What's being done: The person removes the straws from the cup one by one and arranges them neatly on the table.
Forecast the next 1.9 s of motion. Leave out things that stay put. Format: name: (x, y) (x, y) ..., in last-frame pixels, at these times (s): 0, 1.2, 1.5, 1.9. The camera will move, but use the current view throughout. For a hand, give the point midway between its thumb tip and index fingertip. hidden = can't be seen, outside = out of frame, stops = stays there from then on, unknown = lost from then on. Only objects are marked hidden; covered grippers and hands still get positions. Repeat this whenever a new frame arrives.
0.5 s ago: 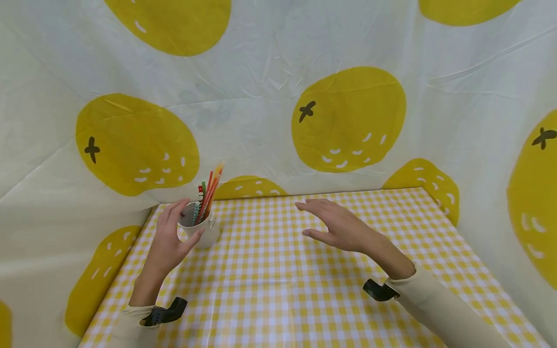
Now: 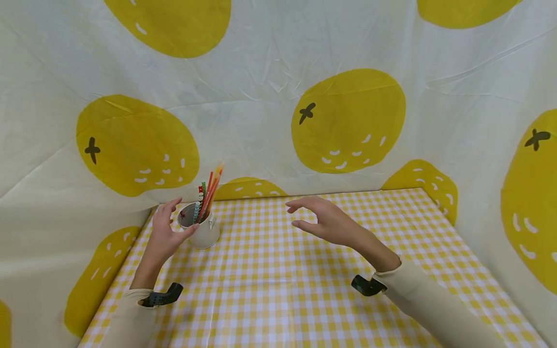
right hand: (296, 216) (261, 210) (252, 208) (241, 207)

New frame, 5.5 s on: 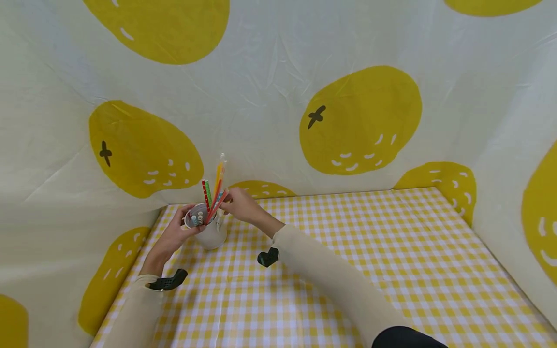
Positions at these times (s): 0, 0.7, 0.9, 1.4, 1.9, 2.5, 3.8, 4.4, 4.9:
blue polka-dot straw: (214, 204) (224, 191) (226, 188) (235, 181) (247, 184) (244, 212) (233, 252) (229, 262) (229, 262)
right hand: (221, 205) (233, 178) (237, 174) (247, 166) (254, 166) (249, 193) (236, 228) (234, 240) (235, 240)

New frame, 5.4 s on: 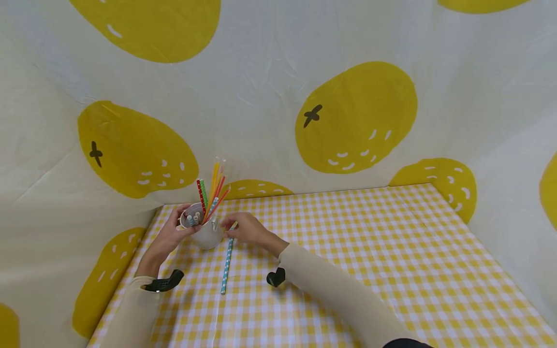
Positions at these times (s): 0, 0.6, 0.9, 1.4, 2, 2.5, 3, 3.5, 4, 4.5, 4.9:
black-and-white striped straw: hidden hidden hidden hidden (199, 223) (199, 219) (202, 211) (202, 205) (206, 194) (204, 187) (200, 194)
right hand: (227, 232) (215, 224) (214, 223) (206, 219) (197, 222) (202, 215) (205, 204) (209, 191) (212, 176) (212, 176) (208, 182)

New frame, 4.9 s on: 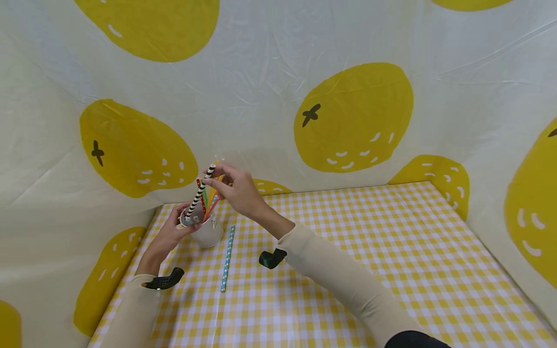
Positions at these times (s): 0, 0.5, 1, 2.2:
black-and-white striped straw: (200, 192) (209, 184) (223, 187) (241, 223)
right hand: (208, 181) (219, 169) (229, 162) (240, 193)

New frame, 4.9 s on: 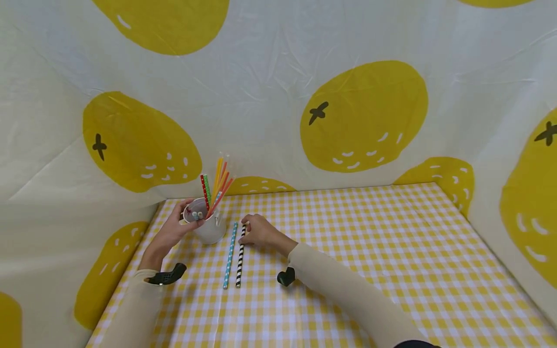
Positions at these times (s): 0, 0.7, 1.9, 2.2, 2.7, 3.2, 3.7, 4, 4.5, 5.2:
black-and-white striped straw: hidden hidden hidden hidden hidden hidden hidden (198, 218) (199, 215) (203, 204)
right hand: (245, 233) (242, 223) (217, 214) (212, 216) (208, 216) (206, 214) (202, 219) (200, 221) (201, 217) (209, 197)

